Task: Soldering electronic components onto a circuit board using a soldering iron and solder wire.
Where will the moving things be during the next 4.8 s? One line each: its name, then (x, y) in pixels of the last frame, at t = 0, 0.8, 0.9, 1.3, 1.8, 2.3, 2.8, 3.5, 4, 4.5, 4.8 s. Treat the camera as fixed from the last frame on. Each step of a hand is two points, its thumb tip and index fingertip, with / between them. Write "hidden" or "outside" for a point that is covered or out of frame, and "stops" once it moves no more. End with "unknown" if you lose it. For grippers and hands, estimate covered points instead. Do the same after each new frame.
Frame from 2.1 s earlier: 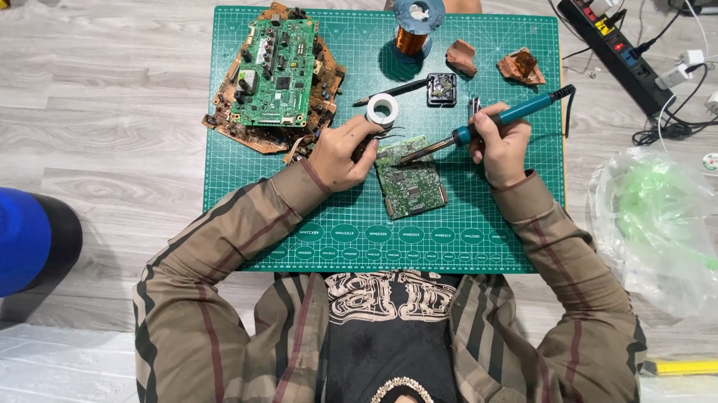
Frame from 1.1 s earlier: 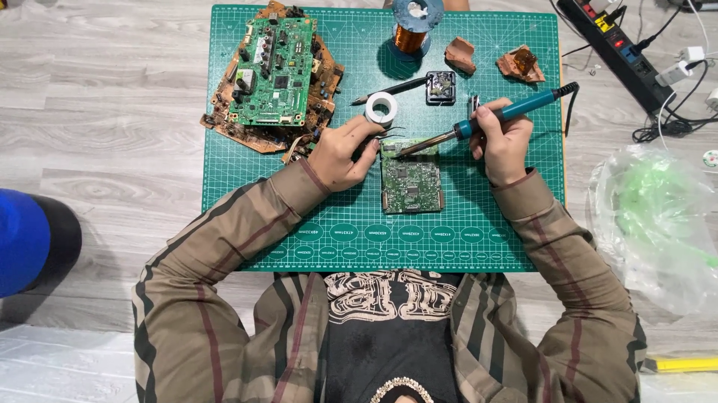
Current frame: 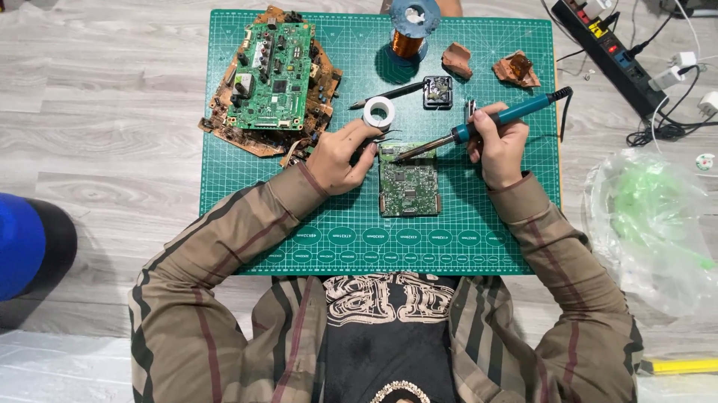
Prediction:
right hand: (482, 111)/(473, 121) (482, 110)/(473, 121) (486, 109)/(477, 120) (487, 109)/(478, 120) (487, 109)/(478, 120) (485, 109)/(475, 120) (486, 108)/(475, 119) (489, 106)/(478, 119) (495, 107)/(483, 120) stops

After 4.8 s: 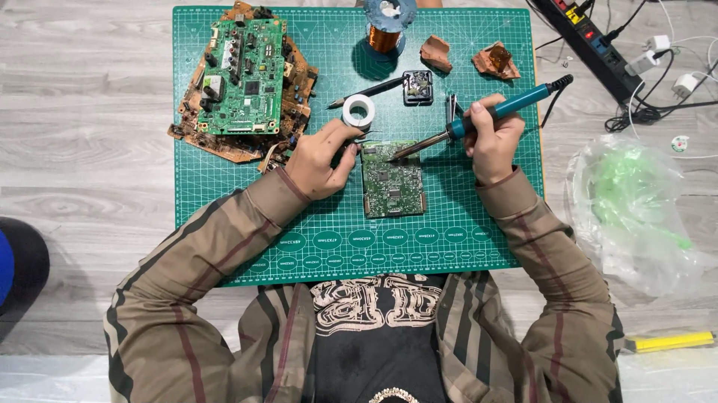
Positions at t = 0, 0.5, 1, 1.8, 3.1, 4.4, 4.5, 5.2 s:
teal-handled soldering iron: (478, 121) (477, 122) (476, 122) (476, 122) (484, 120) (512, 115) (513, 114) (507, 119)
right hand: (478, 101)/(469, 116) (478, 103)/(467, 117) (474, 105)/(465, 119) (475, 104)/(465, 117) (485, 100)/(475, 114) (520, 87)/(506, 107) (519, 88)/(505, 107) (512, 95)/(503, 111)

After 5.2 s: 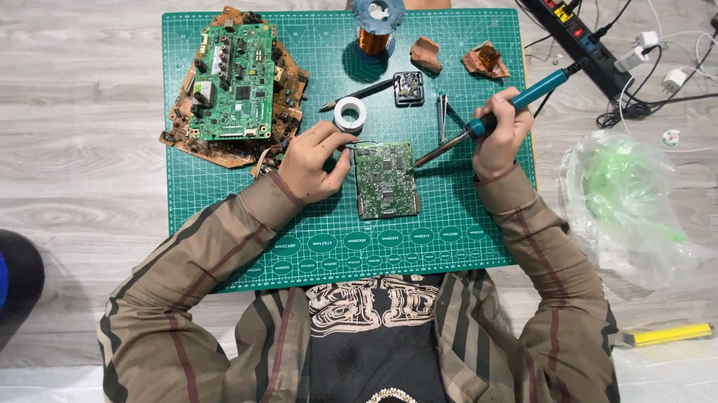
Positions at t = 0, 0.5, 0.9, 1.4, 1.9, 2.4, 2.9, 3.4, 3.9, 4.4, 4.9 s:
teal-handled soldering iron: (496, 116) (492, 117) (487, 120) (486, 118) (485, 118) (480, 122) (479, 122) (478, 123) (479, 122) (480, 120) (487, 118)
black curved tweezers: (342, 148) (343, 148) (342, 147) (341, 148) (341, 148) (341, 149) (341, 149) (340, 149) (340, 148) (340, 145) (334, 134)
left hand: (348, 145)/(357, 141) (349, 144)/(359, 141) (348, 145)/(357, 141) (348, 145)/(357, 141) (348, 147)/(356, 142) (348, 146)/(356, 143) (349, 146)/(356, 142) (348, 145)/(358, 141) (349, 146)/(357, 142) (346, 144)/(357, 137) (337, 131)/(343, 124)
right hand: (500, 92)/(492, 108) (493, 93)/(485, 110) (487, 97)/(481, 112) (486, 96)/(481, 112) (487, 96)/(481, 111) (483, 98)/(475, 115) (483, 98)/(474, 116) (481, 99)/(474, 115) (482, 99)/(473, 116) (483, 96)/(474, 113) (489, 93)/(481, 112)

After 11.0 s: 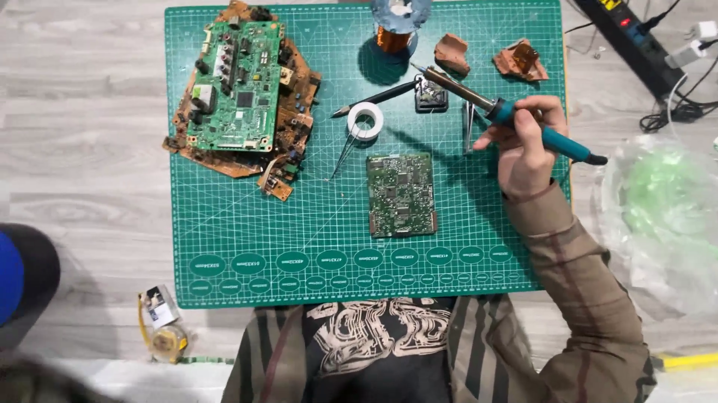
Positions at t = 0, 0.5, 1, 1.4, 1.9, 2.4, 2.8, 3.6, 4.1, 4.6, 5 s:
teal-handled soldering iron: (510, 115) (535, 116) (516, 131) (525, 133) (543, 123) (539, 118) (546, 91) (561, 72) (560, 70) (562, 73) (568, 72)
black curved tweezers: (343, 154) (343, 154) (351, 146) (348, 143) (344, 139) (348, 138) (353, 132) stops
right hand: (527, 110)/(523, 108) (560, 96)/(542, 106) (522, 107)/(524, 116) (532, 107)/(532, 116) (564, 97)/(556, 107) (564, 89)/(544, 110) (575, 69)/(559, 80) (579, 51)/(568, 57) (577, 49)/(566, 57) (579, 51)/(568, 59) (586, 53)/(576, 57)

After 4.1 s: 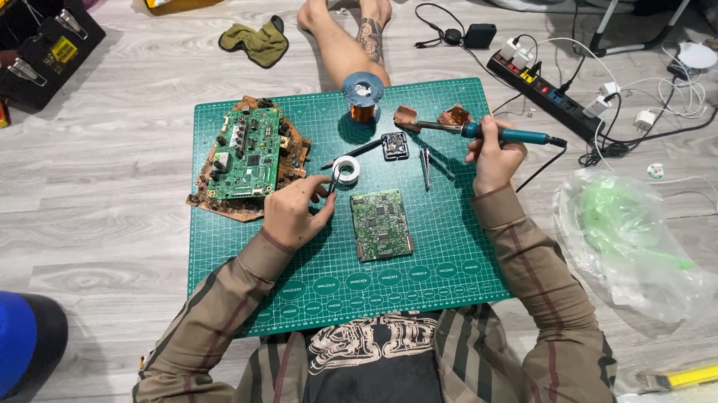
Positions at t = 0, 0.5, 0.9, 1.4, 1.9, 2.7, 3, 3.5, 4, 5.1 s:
teal-handled soldering iron: (484, 131) (486, 133) (489, 131) (482, 134) (484, 136) (522, 138) (527, 140) (529, 137) (531, 140) (473, 125)
right hand: (490, 116)/(486, 122) (493, 117)/(487, 123) (497, 118)/(492, 121) (485, 124)/(484, 124) (489, 128)/(484, 128) (531, 123)/(524, 121) (539, 120)/(527, 123) (535, 120)/(525, 125) (536, 121)/(526, 127) (469, 127)/(475, 114)

